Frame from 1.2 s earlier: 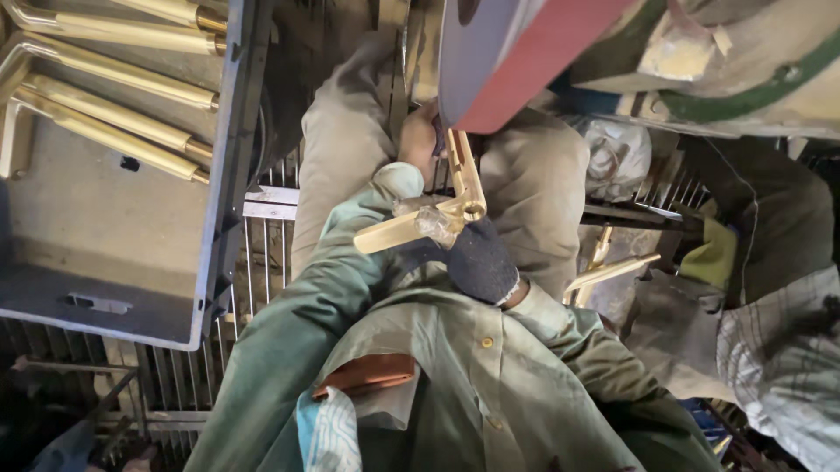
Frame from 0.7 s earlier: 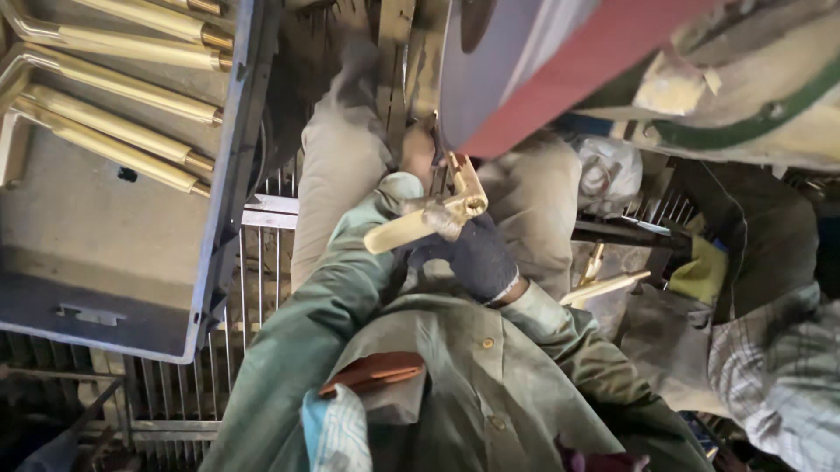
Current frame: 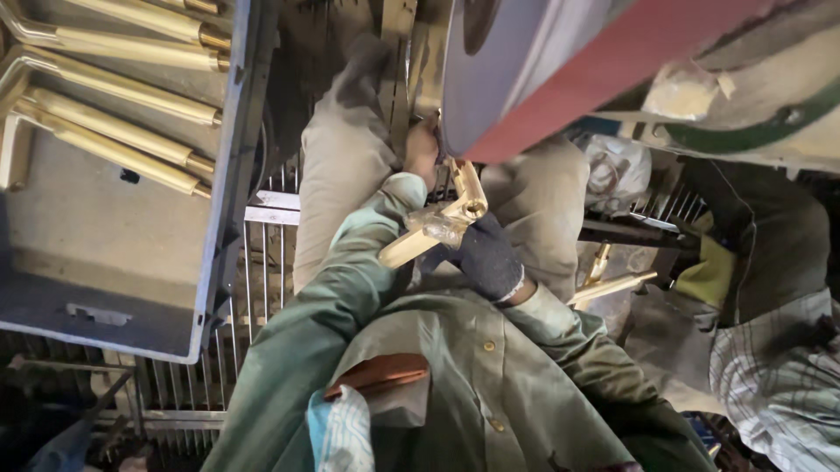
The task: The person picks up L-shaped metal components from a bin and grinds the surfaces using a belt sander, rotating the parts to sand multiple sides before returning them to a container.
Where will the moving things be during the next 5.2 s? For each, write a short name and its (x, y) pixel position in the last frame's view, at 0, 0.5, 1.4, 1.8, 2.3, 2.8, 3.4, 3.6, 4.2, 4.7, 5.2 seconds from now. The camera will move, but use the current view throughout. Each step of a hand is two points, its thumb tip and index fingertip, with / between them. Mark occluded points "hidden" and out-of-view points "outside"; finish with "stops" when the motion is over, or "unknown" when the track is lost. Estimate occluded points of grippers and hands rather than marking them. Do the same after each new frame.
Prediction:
L-shaped brass handle: (466, 194) (459, 205) (462, 203) (460, 204) (460, 175) (493, 183) (539, 206) (539, 185) (546, 175) (546, 211) (520, 244)
left hand: (436, 114)/(449, 124) (434, 117)/(450, 116) (436, 118)/(450, 123) (434, 107)/(452, 114) (440, 113)/(448, 107) (414, 100)/(430, 107) (417, 128)/(425, 140) (417, 120)/(422, 127) (421, 114)/(425, 128) (410, 139)/(417, 151) (434, 226)/(421, 215)
right hand: (443, 229)/(424, 220) (442, 264)/(438, 249) (436, 250)/(430, 245) (443, 263)/(436, 252) (447, 200)/(430, 200) (496, 264)/(490, 245) (599, 236)/(590, 215) (585, 217)/(593, 191) (590, 219)/(594, 182) (640, 243)/(616, 203) (582, 234)/(549, 212)

